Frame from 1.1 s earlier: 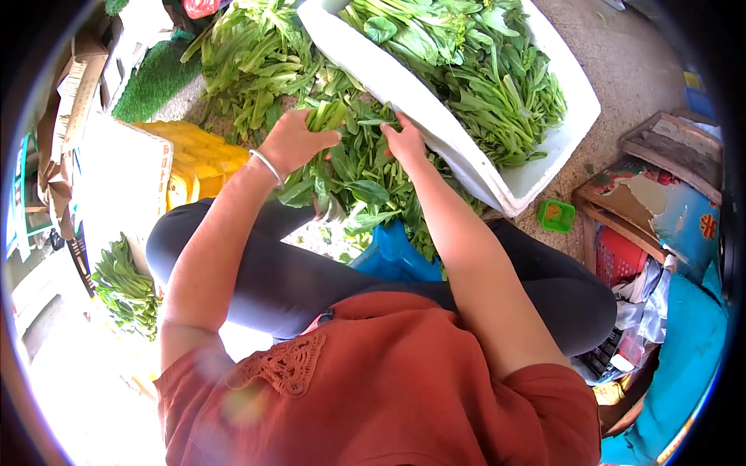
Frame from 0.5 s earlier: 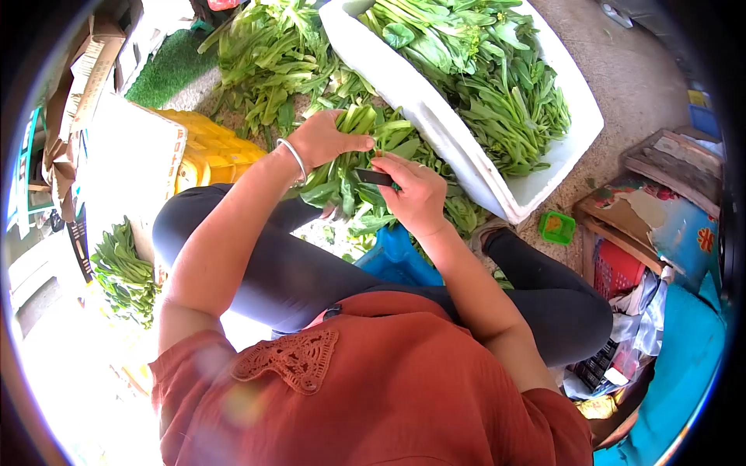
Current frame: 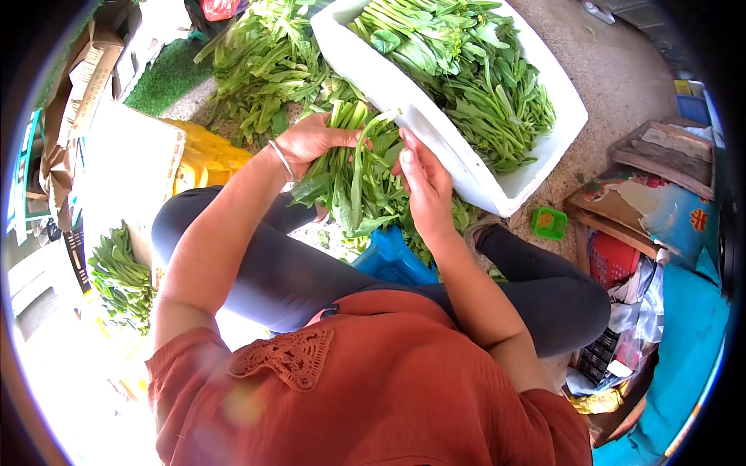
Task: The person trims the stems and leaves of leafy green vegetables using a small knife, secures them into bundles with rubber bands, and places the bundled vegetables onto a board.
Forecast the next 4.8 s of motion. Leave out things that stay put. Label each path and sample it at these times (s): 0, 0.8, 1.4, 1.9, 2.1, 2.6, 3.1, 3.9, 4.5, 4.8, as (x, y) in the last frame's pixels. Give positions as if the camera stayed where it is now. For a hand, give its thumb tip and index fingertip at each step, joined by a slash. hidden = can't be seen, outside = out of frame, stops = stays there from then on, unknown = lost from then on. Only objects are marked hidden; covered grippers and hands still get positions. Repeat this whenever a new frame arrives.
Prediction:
bunch of leafy greens: (347, 163) (357, 169) (341, 180) (348, 176) (350, 178) (356, 184) (366, 179) (359, 151) (376, 134) (368, 133)
small knife with teal handle: (388, 163) (414, 144) (388, 150) (405, 139) (416, 136) (392, 143) (402, 147) (425, 137) (441, 141) (436, 139)
left hand: (365, 134)/(368, 133) (372, 161)/(370, 147) (357, 98)/(382, 149) (382, 184)/(385, 162) (379, 180)/(380, 158) (369, 181)/(379, 138) (369, 193)/(369, 121) (367, 158)/(369, 126) (374, 143)/(382, 110) (367, 146)/(383, 110)
right hand: (403, 153)/(401, 136) (396, 146)/(394, 147) (372, 165)/(366, 167) (379, 146)/(382, 139) (387, 136)/(397, 121) (367, 143)/(370, 139) (373, 150)/(370, 153) (395, 132)/(398, 134) (422, 119)/(415, 125) (416, 117)/(409, 123)

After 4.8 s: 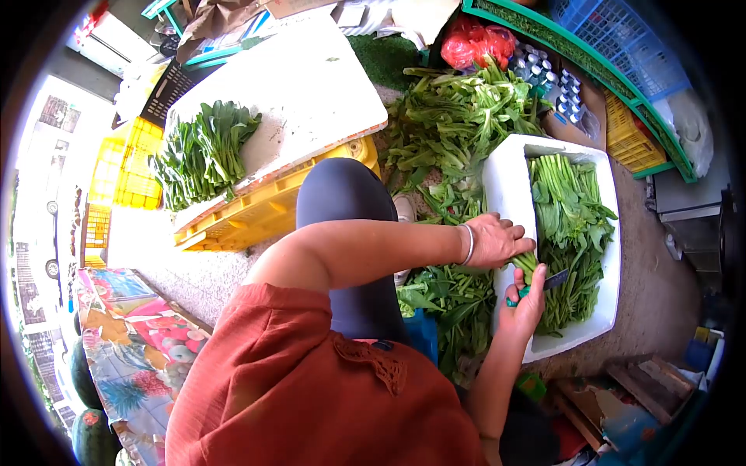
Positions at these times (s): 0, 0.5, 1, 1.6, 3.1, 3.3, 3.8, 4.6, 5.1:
bunch of leafy greens: (515, 254) (320, 93) (224, 89) (328, 109) (323, 116) stops
small knife with teal handle: (542, 285) (539, 295) (512, 287) (512, 291) (612, 209) (609, 179) (570, 165) (557, 138) (551, 101)
left hand: (505, 259)/(530, 247) (325, 101)/(342, 81) (230, 91)/(239, 71) (339, 117)/(349, 88) (589, 220)/(588, 204) (599, 204)/(594, 194) (575, 179)/(571, 183) (574, 157)/(570, 151) (578, 117)/(579, 120)
right hand: (545, 266)/(532, 264) (537, 282)/(532, 282) (511, 273)/(506, 274) (509, 282)/(503, 282) (621, 189)/(609, 178) (611, 162)/(597, 152) (624, 71)/(611, 71) unknown

